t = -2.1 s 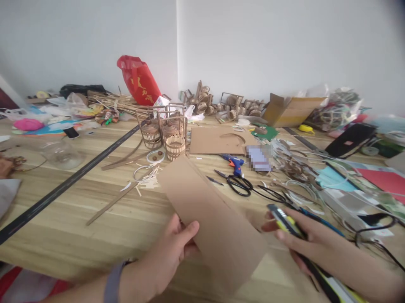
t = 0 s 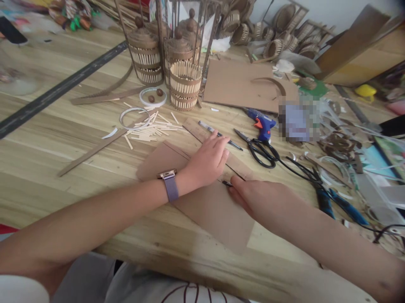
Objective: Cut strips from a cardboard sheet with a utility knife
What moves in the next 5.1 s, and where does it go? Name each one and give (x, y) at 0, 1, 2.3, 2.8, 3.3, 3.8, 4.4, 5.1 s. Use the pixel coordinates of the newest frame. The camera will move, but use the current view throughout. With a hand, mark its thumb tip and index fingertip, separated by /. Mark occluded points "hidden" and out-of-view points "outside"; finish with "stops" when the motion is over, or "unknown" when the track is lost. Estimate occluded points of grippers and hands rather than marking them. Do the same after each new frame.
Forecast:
black and yellow utility knife: (228, 184) (243, 199) hidden hidden (271, 212) (239, 194) (251, 205) (252, 208)
left hand: (226, 150)/(229, 140) (232, 168)/(229, 146) (230, 166)/(228, 146) stops
right hand: (238, 191)/(239, 196) (264, 210)/(245, 204) unknown

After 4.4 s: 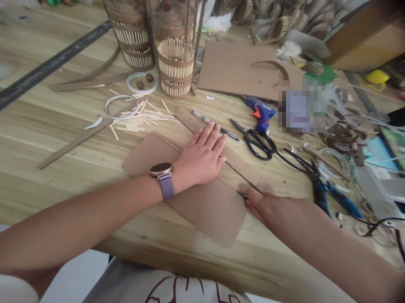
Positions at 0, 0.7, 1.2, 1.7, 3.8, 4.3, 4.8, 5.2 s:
brown cardboard sheet: (189, 191) (189, 191) (189, 191) (192, 184) (194, 182) (194, 182) (194, 182) (189, 180)
black and yellow utility knife: (245, 197) (248, 201) (258, 168) (280, 183) (280, 183) (280, 183) (280, 183) (280, 176)
left hand: (224, 157)/(224, 135) (222, 156)/(223, 134) (222, 152)/(223, 134) (178, 192)/(197, 154) unknown
right hand: (258, 201)/(254, 202) (262, 206)/(257, 206) (265, 175)/(262, 165) (216, 202)/(222, 181) unknown

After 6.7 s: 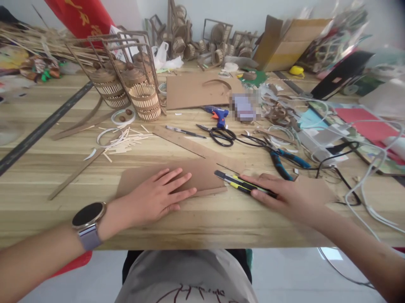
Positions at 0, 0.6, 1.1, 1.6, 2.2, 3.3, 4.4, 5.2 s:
brown cardboard sheet: (172, 181) (171, 180) (168, 180) (164, 186) (165, 183) (166, 183) (164, 183) (161, 182)
black and yellow utility knife: (248, 186) (243, 187) (241, 185) (237, 180) (234, 164) (233, 173) (218, 185) (197, 215)
left hand: (180, 205)/(196, 190) (176, 195)/(195, 188) (175, 193)/(194, 185) (177, 201)/(191, 186) (185, 195)/(200, 178) (190, 196)/(202, 175) (179, 201)/(199, 176) (183, 191)/(200, 178)
right hand: (251, 191)/(239, 176) (250, 194)/(237, 178) (249, 192)/(236, 179) (245, 186)/(233, 174) (238, 168)/(228, 159) (236, 176)/(229, 166) (222, 195)/(216, 181) (208, 223)/(191, 206)

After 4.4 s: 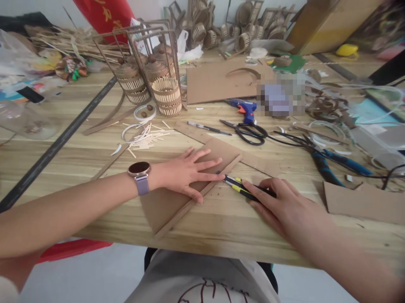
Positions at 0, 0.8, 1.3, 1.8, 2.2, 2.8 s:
black and yellow utility knife: (247, 189) (223, 220) (199, 230) (196, 250) (255, 223) (242, 219)
thin cardboard strip: (199, 194) (202, 192) (202, 192) (202, 192) (197, 195) (216, 130)
left hand: (203, 203)/(224, 178) (208, 193)/(225, 180) (208, 192)/(225, 179) (207, 195)/(224, 177) (218, 187)/(206, 180) (214, 142)/(212, 132)
right hand: (254, 202)/(245, 184) (237, 232)/(217, 211) (224, 245)/(197, 226) (216, 254)/(194, 241) (272, 236)/(255, 213) (261, 225)/(240, 209)

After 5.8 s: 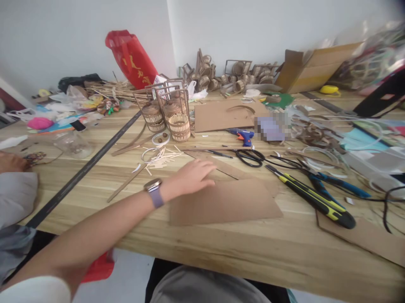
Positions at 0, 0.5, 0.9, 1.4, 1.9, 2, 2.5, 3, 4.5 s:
wide cardboard template strip: (229, 170) (246, 171) (234, 193) (223, 189) (218, 188) (219, 188) (221, 191) stops
left hand: (216, 186)/(218, 171) (222, 160)/(224, 160) (226, 181)/(226, 184) (205, 219)/(207, 187) (189, 194)/(194, 185) (188, 195)/(194, 185) (187, 195)/(191, 188) (185, 196)/(191, 188) (179, 196)/(190, 194)

